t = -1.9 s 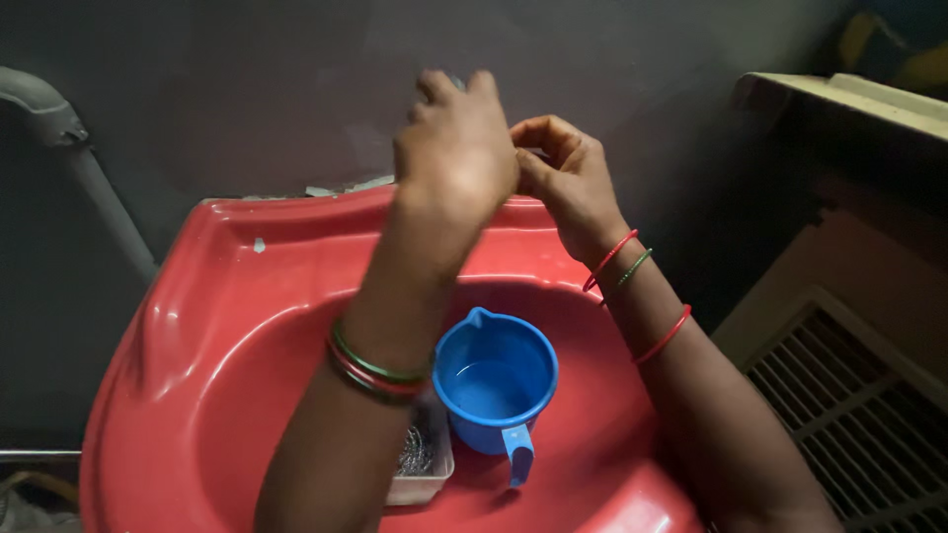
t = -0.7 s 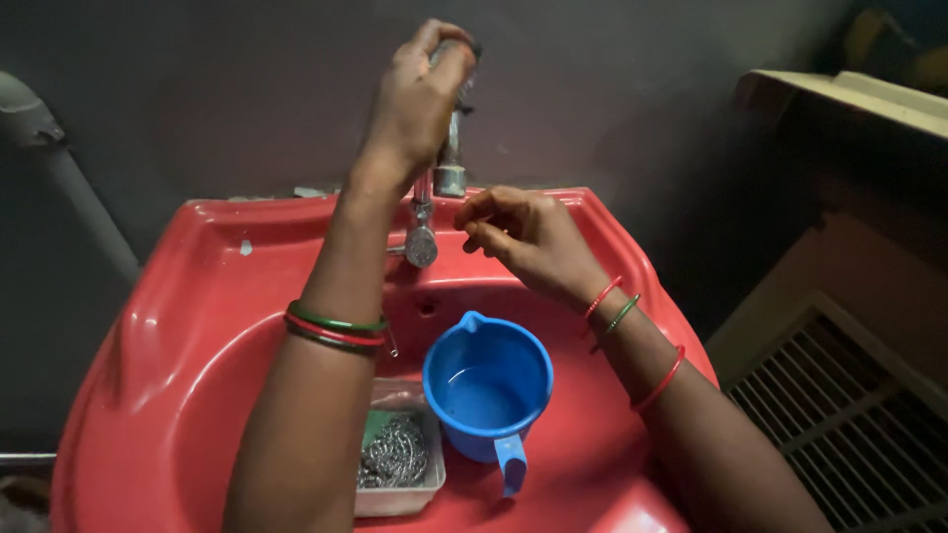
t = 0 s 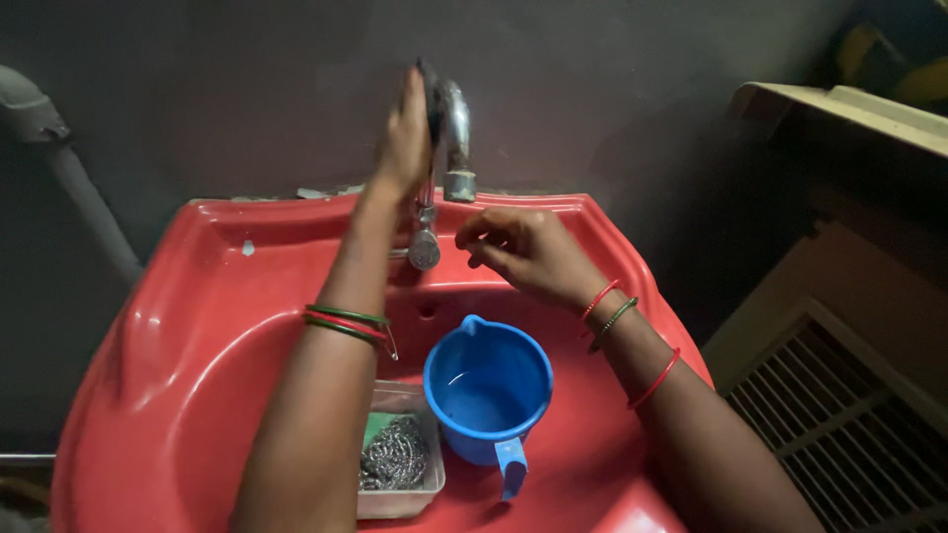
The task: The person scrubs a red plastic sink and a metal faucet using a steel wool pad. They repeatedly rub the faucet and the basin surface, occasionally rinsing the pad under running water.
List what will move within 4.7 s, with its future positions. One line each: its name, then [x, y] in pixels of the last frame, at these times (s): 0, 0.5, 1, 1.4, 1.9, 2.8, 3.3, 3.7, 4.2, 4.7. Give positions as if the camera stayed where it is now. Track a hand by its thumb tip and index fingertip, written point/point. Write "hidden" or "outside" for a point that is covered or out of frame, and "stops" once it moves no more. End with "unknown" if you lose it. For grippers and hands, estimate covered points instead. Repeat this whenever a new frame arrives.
grey scouring pad: [431, 101] [480, 84] [430, 102] [482, 98] hidden hidden hidden hidden hidden hidden
left hand: [410, 64]/[444, 73] [485, 55]/[483, 55] [400, 77]/[439, 86] [506, 97]/[495, 77] [473, 90]/[481, 53] [471, 133]/[443, 71] [454, 104]/[425, 27] [473, 138]/[432, 74] [458, 111]/[424, 42] [475, 126]/[444, 61]
right hand: [475, 251]/[465, 241] [478, 259]/[464, 246] [479, 256]/[467, 246] [478, 257]/[466, 246] [481, 262]/[468, 251] [480, 265]/[465, 255] [482, 266]/[457, 255] [479, 265]/[476, 260] [487, 256]/[464, 236] [463, 261]/[454, 238]

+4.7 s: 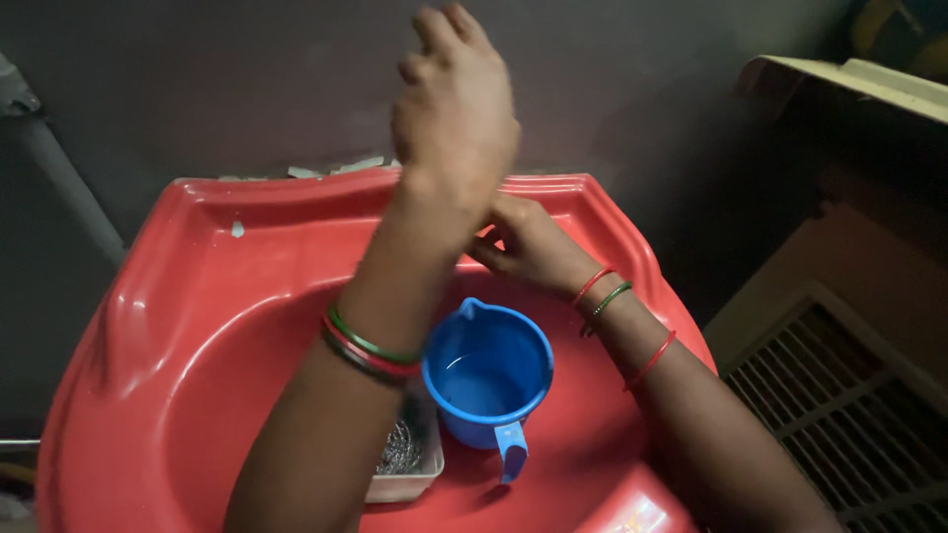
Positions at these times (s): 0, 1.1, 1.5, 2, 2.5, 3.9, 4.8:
grey scouring pad: hidden hidden hidden hidden hidden [492, 96] [476, 73]
left hand: [478, 102]/[446, 31] [485, 108]/[452, 44] [471, 87]/[438, 19] [466, 82]/[425, 2] [474, 50]/[440, 13] [498, 38]/[477, 60] [518, 90]/[474, 30]
right hand: [464, 245]/[454, 221] [450, 279]/[422, 252] [447, 273]/[410, 233] [451, 288]/[404, 234] [460, 284]/[410, 234] [438, 292]/[403, 237] [442, 296]/[406, 232]

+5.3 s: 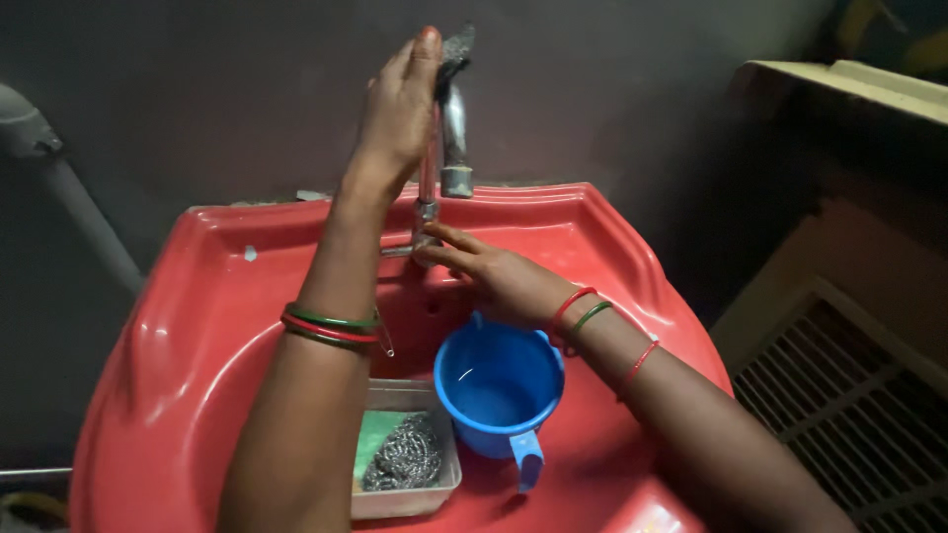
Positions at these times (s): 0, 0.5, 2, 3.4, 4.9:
left hand: [428, 30]/[444, 43] [485, 71]/[443, 50] [465, 108]/[446, 92] [456, 104]/[442, 84] [449, 92]/[435, 88]
right hand: [450, 300]/[414, 251] [465, 302]/[411, 251] [459, 307]/[435, 273] [443, 281]/[417, 268] [442, 299]/[418, 280]

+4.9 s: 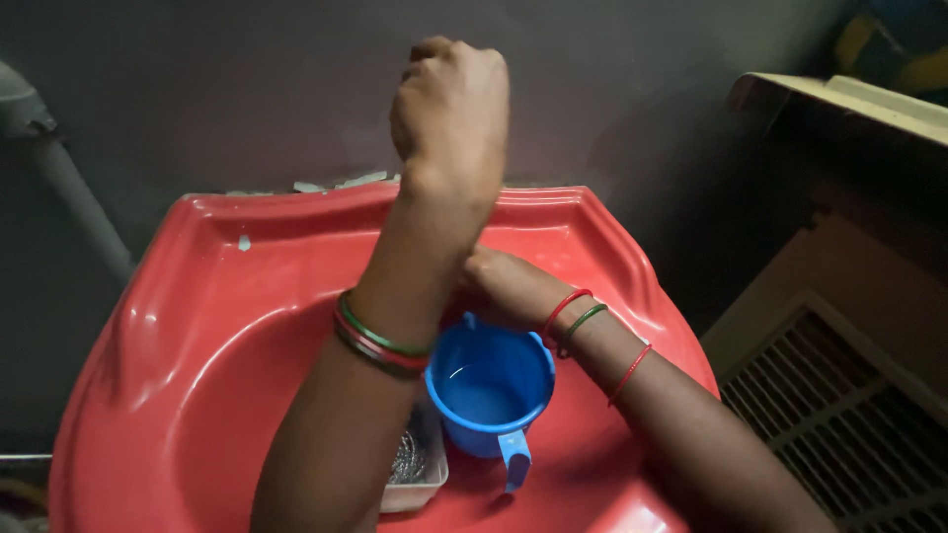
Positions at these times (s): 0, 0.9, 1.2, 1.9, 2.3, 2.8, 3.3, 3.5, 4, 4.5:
left hand: [460, 86]/[445, 81] [480, 113]/[451, 93] [457, 87]/[444, 80] [475, 127]/[454, 96] [462, 86]/[446, 75] [452, 81]/[448, 81] [461, 89]/[458, 84] [466, 98]/[464, 91] [469, 83]/[469, 74] [476, 82]/[480, 67]
right hand: [441, 296]/[417, 277] [445, 289]/[421, 278] [443, 288]/[422, 277] [441, 281]/[420, 279] [452, 294]/[436, 287] [446, 297]/[427, 286] [445, 297]/[423, 280] [439, 288]/[423, 273] [454, 293]/[435, 287] [438, 271]/[420, 262]

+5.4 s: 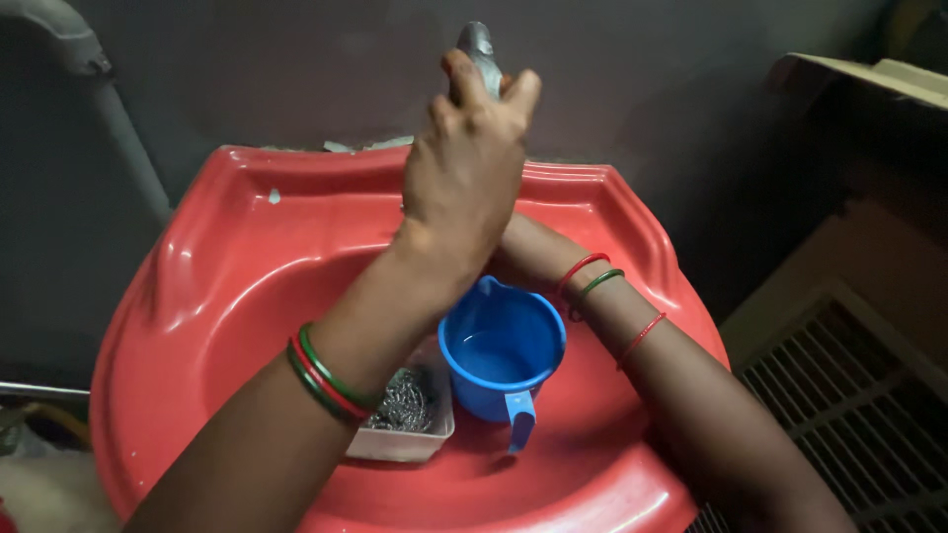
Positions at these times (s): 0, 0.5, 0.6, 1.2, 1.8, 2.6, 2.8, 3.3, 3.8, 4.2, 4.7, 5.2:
grey scouring pad: [484, 77] [489, 74] [481, 57] [490, 85] [483, 90] [482, 105] [477, 70] [466, 62] [467, 43] [463, 40] [467, 21] [466, 16]
left hand: [495, 93]/[498, 79] [506, 113]/[508, 79] [510, 106]/[505, 64] [487, 97]/[497, 89] [492, 98]/[491, 90] [477, 134]/[490, 103] [482, 83]/[486, 62] [488, 100]/[488, 55] [489, 90]/[484, 40] [488, 84]/[483, 36] [493, 61]/[491, 10] [470, 51]/[479, 14]
right hand: [463, 257]/[452, 246] [472, 258]/[455, 235] [473, 257]/[451, 231] [461, 234]/[444, 230] [467, 265]/[450, 244] [459, 255]/[445, 239] [466, 264]/[441, 227] [465, 270]/[442, 228] [455, 270]/[437, 220] [456, 269]/[439, 215] [459, 272]/[437, 207] [466, 268]/[438, 217]

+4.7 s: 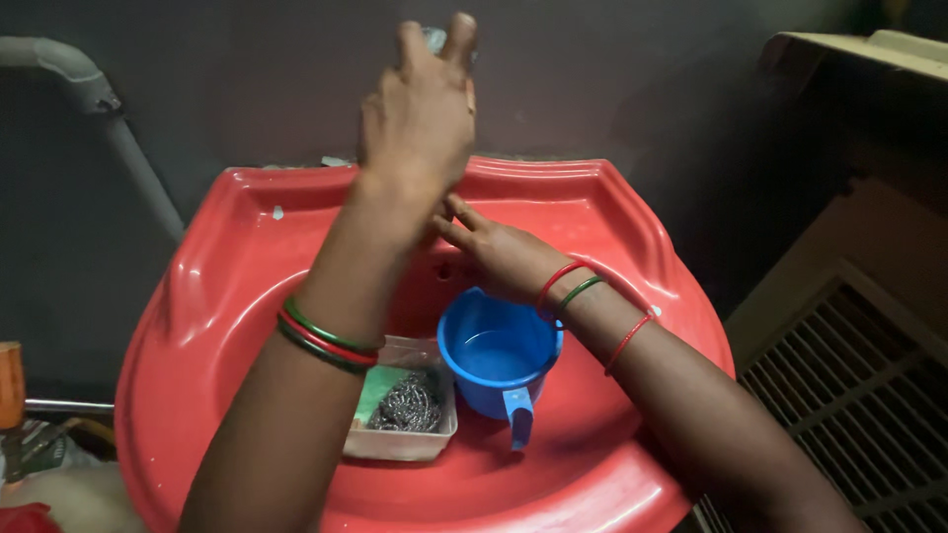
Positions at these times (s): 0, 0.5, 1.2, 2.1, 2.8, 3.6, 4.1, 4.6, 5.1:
grey scouring pad: [437, 41] [438, 37] hidden hidden [459, 38] [474, 27] [488, 29] [451, 76] [447, 142]
left hand: [465, 76]/[458, 29] [444, 68]/[449, 34] [457, 77]/[444, 32] [459, 87]/[465, 57] [485, 78]/[472, 15] [493, 38]/[490, 2] [469, 43]/outside [450, 77]/[425, 35] [453, 160]/[405, 116]
right hand: [452, 277]/[427, 216] [458, 272]/[430, 225] [460, 266]/[440, 236] [452, 259]/[443, 248] [452, 275]/[440, 258] [455, 286]/[429, 249] [458, 287]/[426, 222] stops

